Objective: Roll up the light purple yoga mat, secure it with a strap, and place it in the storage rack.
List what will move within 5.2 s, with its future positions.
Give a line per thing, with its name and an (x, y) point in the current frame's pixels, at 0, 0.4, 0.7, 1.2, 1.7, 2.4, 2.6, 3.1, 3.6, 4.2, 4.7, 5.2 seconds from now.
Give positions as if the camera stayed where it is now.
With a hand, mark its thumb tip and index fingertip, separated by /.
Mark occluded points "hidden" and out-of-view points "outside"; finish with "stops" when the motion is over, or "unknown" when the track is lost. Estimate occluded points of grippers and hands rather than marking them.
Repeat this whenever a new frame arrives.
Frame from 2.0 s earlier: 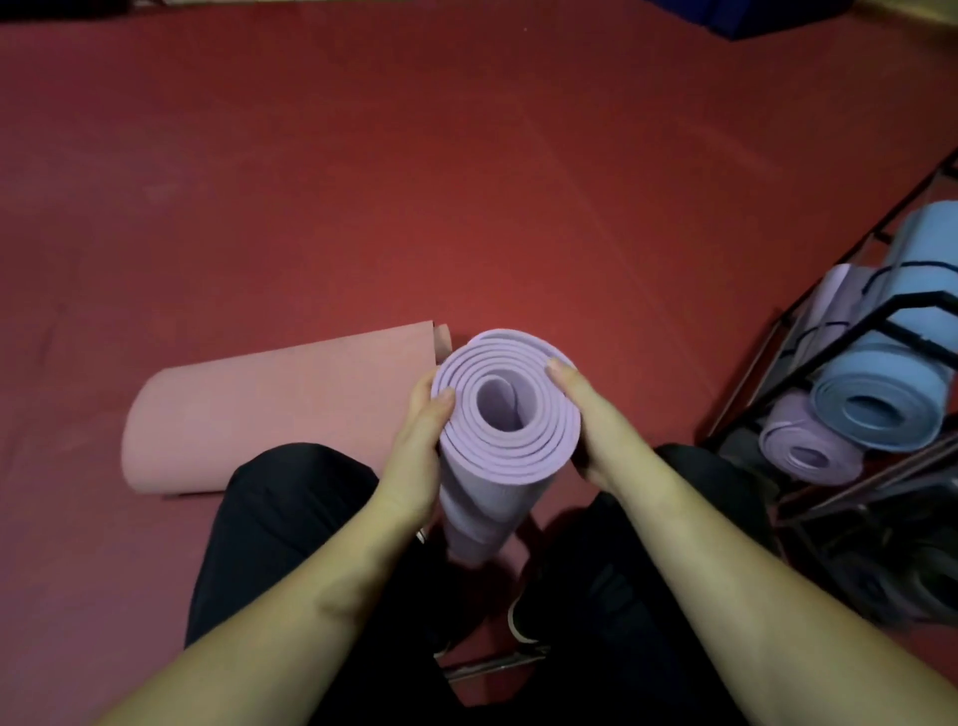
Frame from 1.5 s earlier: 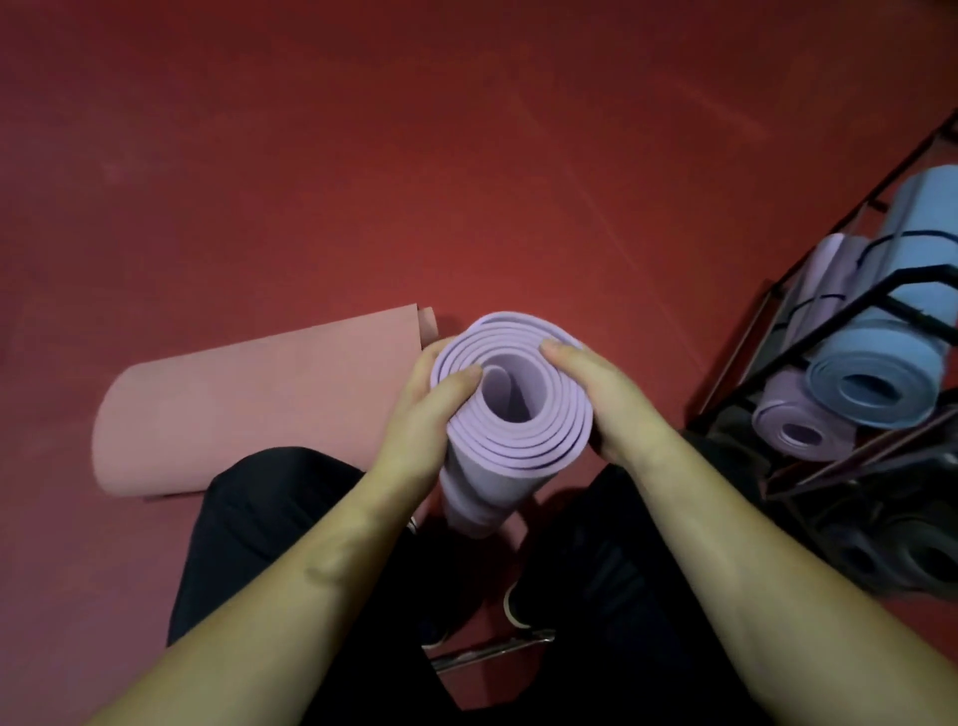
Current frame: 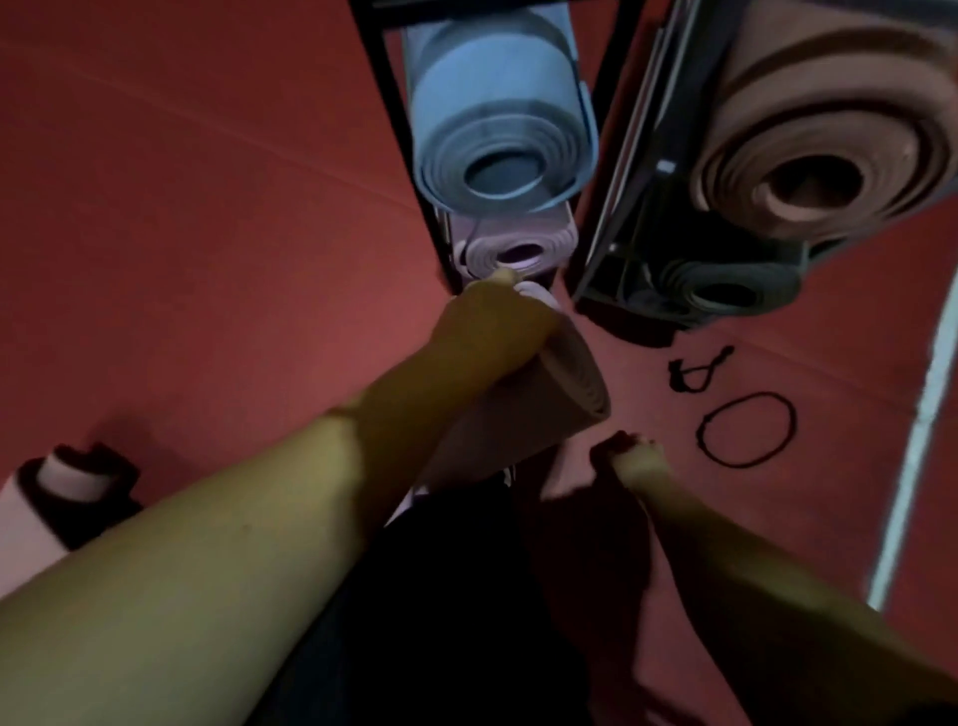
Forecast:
light purple yoga mat: (501, 427) (526, 433) (498, 422) (278, 542) outside outside outside outside outside outside outside outside
black elastic strap: (698, 371) (698, 371) (613, 341) (339, 244) hidden outside outside outside outside hidden hidden outside
left hand: (561, 312)/(547, 306) (573, 338)/(569, 327) (560, 330)/(558, 316) (274, 422)/(307, 351) unknown

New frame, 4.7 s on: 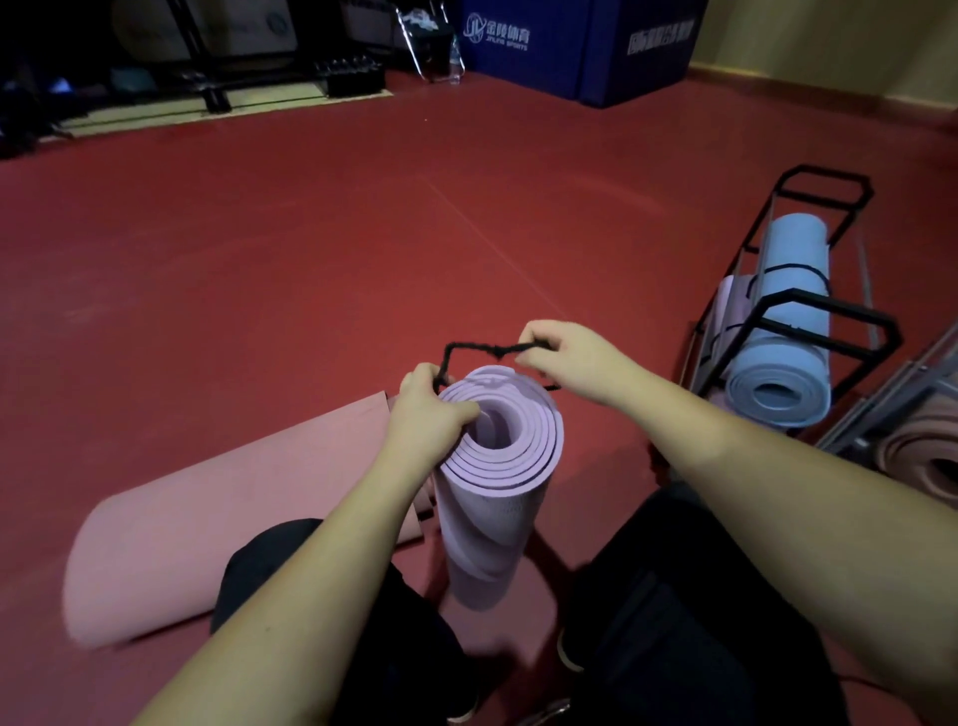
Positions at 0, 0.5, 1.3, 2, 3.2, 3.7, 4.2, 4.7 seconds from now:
light purple yoga mat: (493, 494) (479, 477) (501, 469) (495, 460) (501, 448) (502, 441) (505, 437) (593, 244)
black elastic strap: (495, 352) (494, 468) (491, 445) (494, 464) (506, 500) (509, 496) (505, 503) (577, 302)
left hand: (473, 414)/(454, 397) (448, 383)/(435, 365) (425, 391)/(452, 398) (422, 382)/(463, 392) (469, 439)/(471, 448) (464, 428)/(480, 431) (449, 432)/(479, 434) (569, 345)/(524, 246)
right hand: (517, 358)/(529, 361) (508, 532)/(544, 542) (534, 443)/(550, 476) (550, 440)/(549, 431) (543, 433)/(520, 441) (559, 425)/(535, 428) (564, 440)/(523, 445) (670, 252)/(604, 272)

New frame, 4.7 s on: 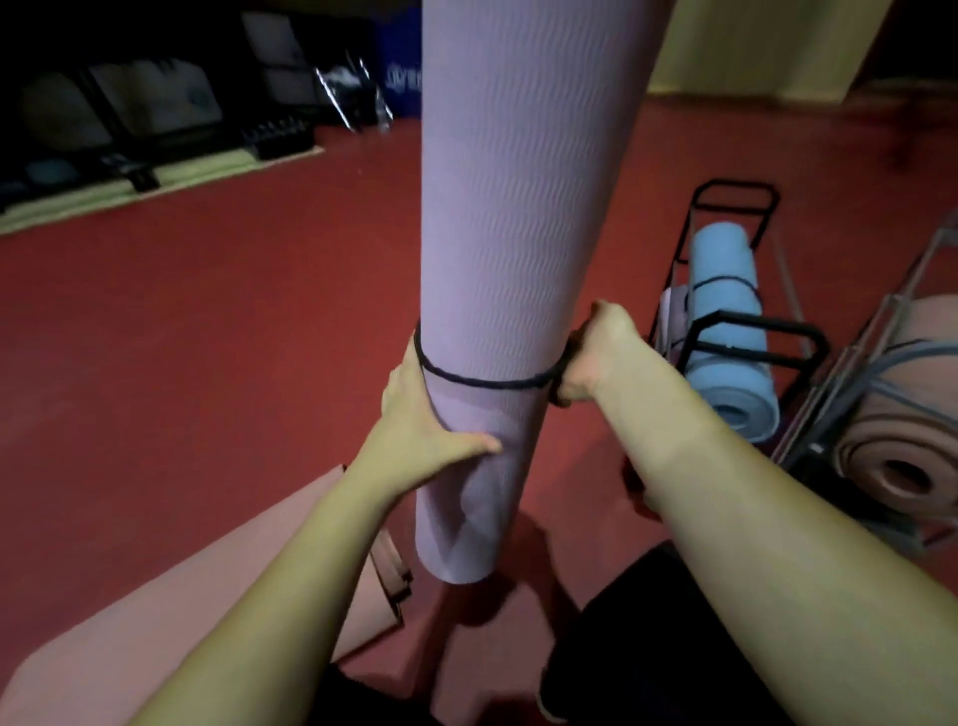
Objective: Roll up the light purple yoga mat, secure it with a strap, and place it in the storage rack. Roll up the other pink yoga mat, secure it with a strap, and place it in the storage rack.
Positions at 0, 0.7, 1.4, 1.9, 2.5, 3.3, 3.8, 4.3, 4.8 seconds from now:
light purple yoga mat: (501, 314) (802, 251) outside outside outside hidden hidden hidden hidden
black elastic strap: (491, 383) outside outside outside outside hidden hidden hidden hidden
pink yoga mat: (210, 614) (210, 614) (210, 614) (210, 614) (210, 614) (210, 614) (214, 615) (194, 577) (176, 568)
left hand: (491, 431)/(432, 324) (828, 179)/(687, 166) outside outside outside (290, 515)/(295, 527) (245, 671)/(246, 694) (178, 595)/(188, 599) (105, 588)/(128, 642)
right hand: (589, 300)/(527, 328) (835, 286)/(757, 295) outside outside outside (363, 516)/(369, 531) (364, 596)/(382, 587) (302, 488)/(307, 493) (281, 449)/(278, 460)

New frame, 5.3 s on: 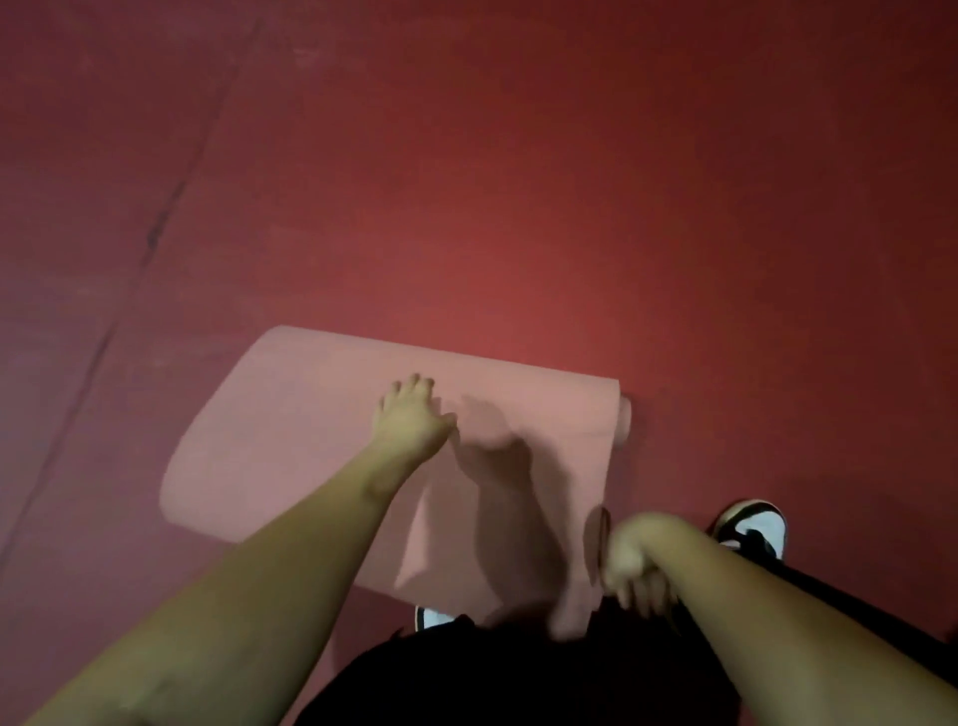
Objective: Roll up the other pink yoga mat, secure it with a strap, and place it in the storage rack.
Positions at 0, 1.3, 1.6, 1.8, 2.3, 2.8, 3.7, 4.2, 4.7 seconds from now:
pink yoga mat: (412, 472) (410, 544) (409, 545) (405, 542) (452, 480) (569, 361) hidden outside outside
left hand: (450, 412)/(426, 383) (471, 481)/(457, 472) (468, 465)/(455, 455) (460, 446)/(436, 438) (485, 380)/(442, 348) (632, 12)/outside (712, 617)/(698, 522) outside/(694, 709) outside/(603, 406)

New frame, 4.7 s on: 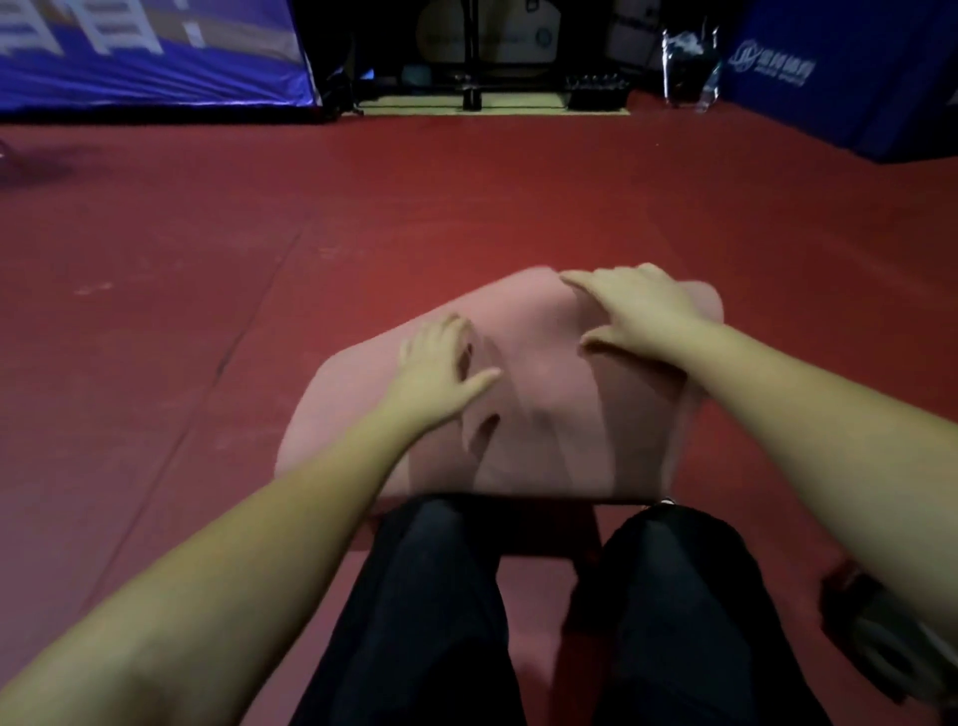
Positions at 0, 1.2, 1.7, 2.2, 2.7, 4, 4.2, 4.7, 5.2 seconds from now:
pink yoga mat: (501, 397) (451, 432) (474, 549) (469, 566) (489, 564) (486, 556) (491, 553) (492, 541) (489, 528)
left hand: (501, 373)/(462, 325) (468, 421)/(422, 375) (492, 599)/(442, 587) (491, 628)/(421, 636) (475, 596)/(446, 622) (473, 620)/(415, 641) (466, 570)/(429, 593) (461, 539)/(425, 550) (448, 570)/(410, 590)
right hand: (579, 346)/(564, 272) (556, 399)/(586, 352) (600, 564)/(629, 545) (604, 573)/(634, 585) (596, 601)/(607, 607) (578, 604)/(601, 576) (584, 611)/(608, 574) (574, 561)/(606, 548) (566, 535)/(605, 539)

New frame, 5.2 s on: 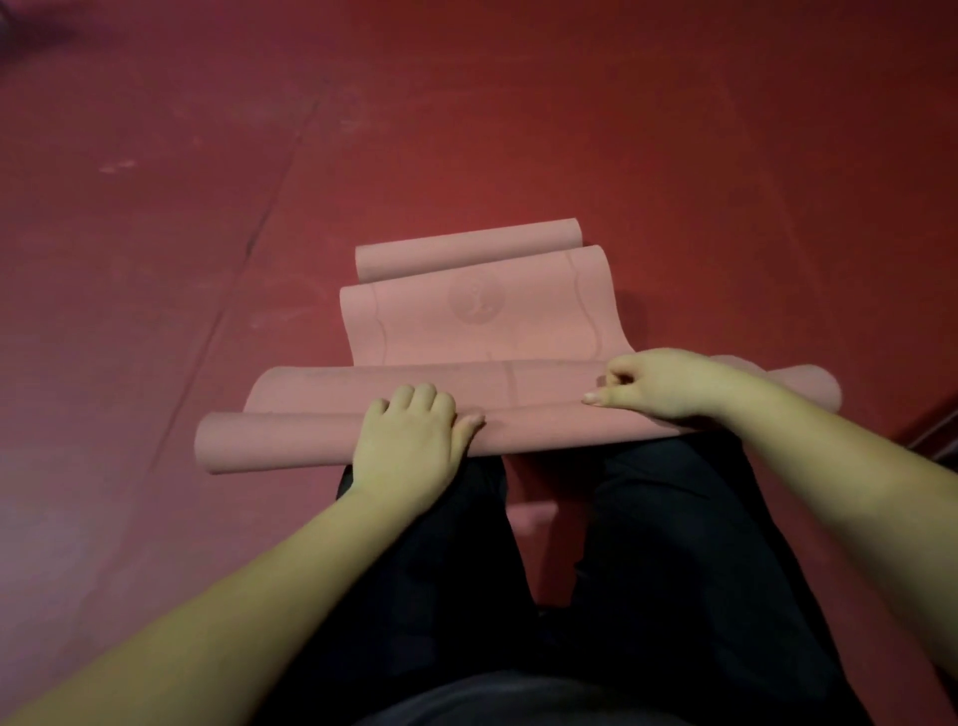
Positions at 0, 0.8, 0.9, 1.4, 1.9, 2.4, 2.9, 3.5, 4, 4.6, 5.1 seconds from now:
pink yoga mat: (506, 386) (503, 363) (505, 363) (499, 339) (503, 368) (505, 352) (502, 346) (492, 327) (503, 368) (490, 361) (490, 354)
left hand: (464, 420)/(428, 437) (457, 384)/(426, 409) (465, 401)/(427, 419) (457, 315)/(436, 346) (453, 357)/(442, 371) (459, 359)/(439, 375) (444, 316)/(424, 360) (460, 268)/(432, 307) (449, 354)/(442, 375) (435, 342)/(413, 363) (465, 354)/(428, 389)
right hand: (583, 396)/(624, 402) (597, 350)/(612, 365) (595, 347)/(610, 363) (629, 312)/(640, 334) (619, 363)/(623, 379) (609, 342)/(647, 364) (607, 331)/(640, 359) (618, 295)/(645, 304) (609, 337)/(634, 365) (599, 337)/(633, 364) (590, 333)/(616, 343)

